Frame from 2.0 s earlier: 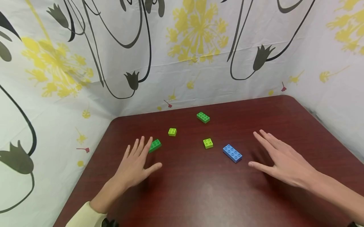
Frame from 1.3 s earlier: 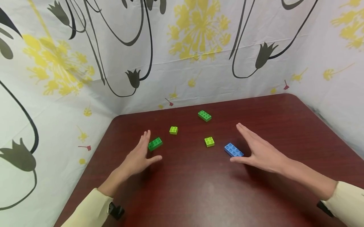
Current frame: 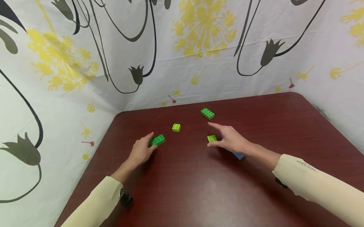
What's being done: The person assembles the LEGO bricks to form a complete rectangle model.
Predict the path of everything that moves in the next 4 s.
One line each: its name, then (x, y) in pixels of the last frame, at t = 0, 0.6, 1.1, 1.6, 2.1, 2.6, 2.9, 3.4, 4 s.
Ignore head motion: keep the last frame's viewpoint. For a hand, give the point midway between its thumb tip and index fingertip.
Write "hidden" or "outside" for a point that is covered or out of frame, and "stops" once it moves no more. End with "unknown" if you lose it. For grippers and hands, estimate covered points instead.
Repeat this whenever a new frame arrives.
dark green 2x4 LEGO brick: (158, 141) (158, 141) (158, 141) (158, 141) (158, 141) (158, 141) (158, 139) (163, 139) (173, 144)
lime 2x2 LEGO brick: (176, 127) (176, 127) (176, 127) (176, 127) (176, 126) (176, 127) (176, 128) (175, 140) (186, 144)
left hand: (158, 138) (159, 140) (159, 139) (159, 140) (160, 139) (160, 139) (160, 139) (165, 139) (175, 145)
right hand: (211, 134) (195, 125) (185, 125) (181, 125) (179, 124) (180, 125) (179, 127) (178, 137) (189, 142)

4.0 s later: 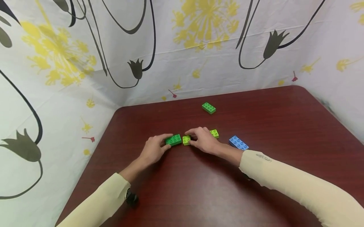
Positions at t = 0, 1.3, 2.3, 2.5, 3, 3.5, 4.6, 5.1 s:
dark green 2x4 LEGO brick: (173, 140) (187, 149) (192, 152) stops
lime 2x2 LEGO brick: (187, 140) (200, 150) (205, 150) stops
left hand: (176, 140) (190, 149) (195, 151) (196, 151) (196, 151) (195, 151) (191, 151) (192, 150)
right hand: (190, 137) (203, 149) (203, 150) (203, 150) (203, 150) (203, 142) (241, 141) (243, 142)

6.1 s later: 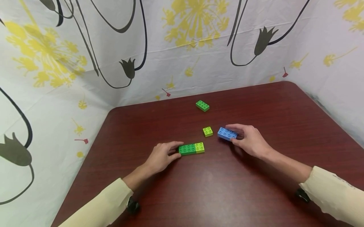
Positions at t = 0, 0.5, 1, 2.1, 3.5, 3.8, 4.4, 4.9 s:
blue 2x4 LEGO brick: (227, 134) (216, 136) (204, 140) (195, 144) stops
right hand: (232, 133) (222, 135) (209, 139) (199, 144) stops

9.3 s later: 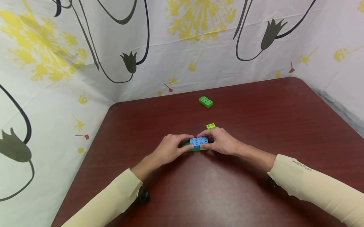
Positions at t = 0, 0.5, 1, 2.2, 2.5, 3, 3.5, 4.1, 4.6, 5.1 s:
dark green 2x4 LEGO brick: (191, 149) (190, 148) (193, 147) (213, 143) stops
blue 2x4 LEGO brick: (199, 142) (200, 142) (203, 141) (224, 138) stops
lime 2x2 LEGO brick: (211, 127) (211, 127) (211, 127) (211, 127) (211, 127) (211, 127) (212, 127) (207, 129) (200, 136) (200, 142)
left hand: (197, 142) (196, 127) (203, 124) (212, 126) (212, 126) (215, 125) (216, 125) (212, 128) (205, 136) (205, 142)
right hand: (202, 142) (198, 143) (201, 143) (221, 139) stops

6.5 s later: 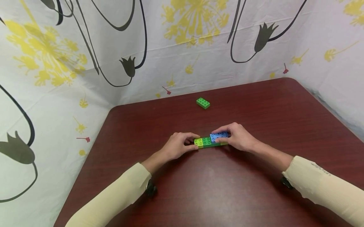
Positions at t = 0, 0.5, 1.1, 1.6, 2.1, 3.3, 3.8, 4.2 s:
left hand: (203, 143) (202, 139) (200, 118) (201, 107) (203, 104) stops

